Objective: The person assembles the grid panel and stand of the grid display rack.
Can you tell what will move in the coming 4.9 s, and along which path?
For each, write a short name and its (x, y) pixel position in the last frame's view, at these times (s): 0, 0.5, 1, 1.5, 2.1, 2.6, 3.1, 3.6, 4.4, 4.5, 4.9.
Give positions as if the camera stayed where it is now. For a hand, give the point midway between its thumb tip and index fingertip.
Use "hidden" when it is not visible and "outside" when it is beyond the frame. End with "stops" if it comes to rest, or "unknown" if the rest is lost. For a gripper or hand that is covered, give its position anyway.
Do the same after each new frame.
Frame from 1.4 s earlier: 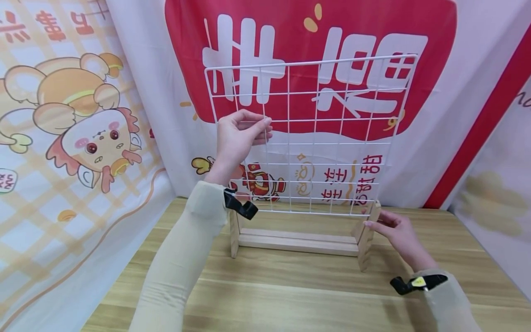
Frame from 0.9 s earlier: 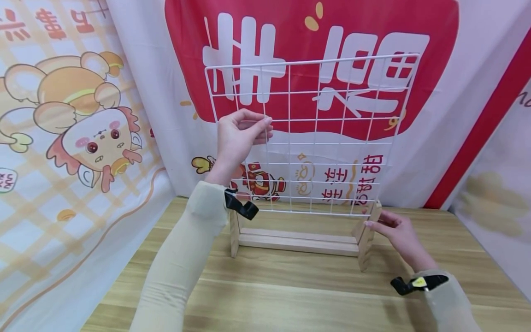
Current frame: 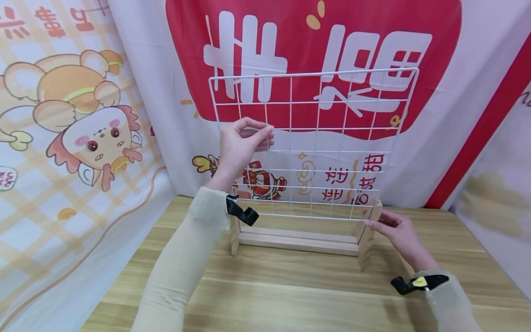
white wire grid panel: (307, 152) (307, 159) (307, 164) (310, 174) (308, 176) (309, 176) (308, 176) (309, 176) (307, 180) stops
left hand: (266, 126) (267, 133) (268, 138) (272, 148) (271, 150) (270, 151) (215, 148) (224, 147) (224, 153) stops
right hand: (363, 215) (364, 216) (363, 215) (363, 215) (390, 168) (387, 155) (387, 154) (388, 154) (385, 156) (384, 156) (382, 160)

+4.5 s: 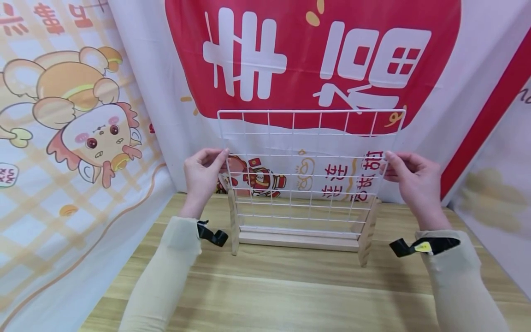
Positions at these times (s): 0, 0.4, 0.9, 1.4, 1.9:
left hand: (223, 151) (224, 154) (225, 157) (226, 158) (227, 161)
right hand: (383, 153) (381, 157) (380, 162) (379, 164) (378, 167)

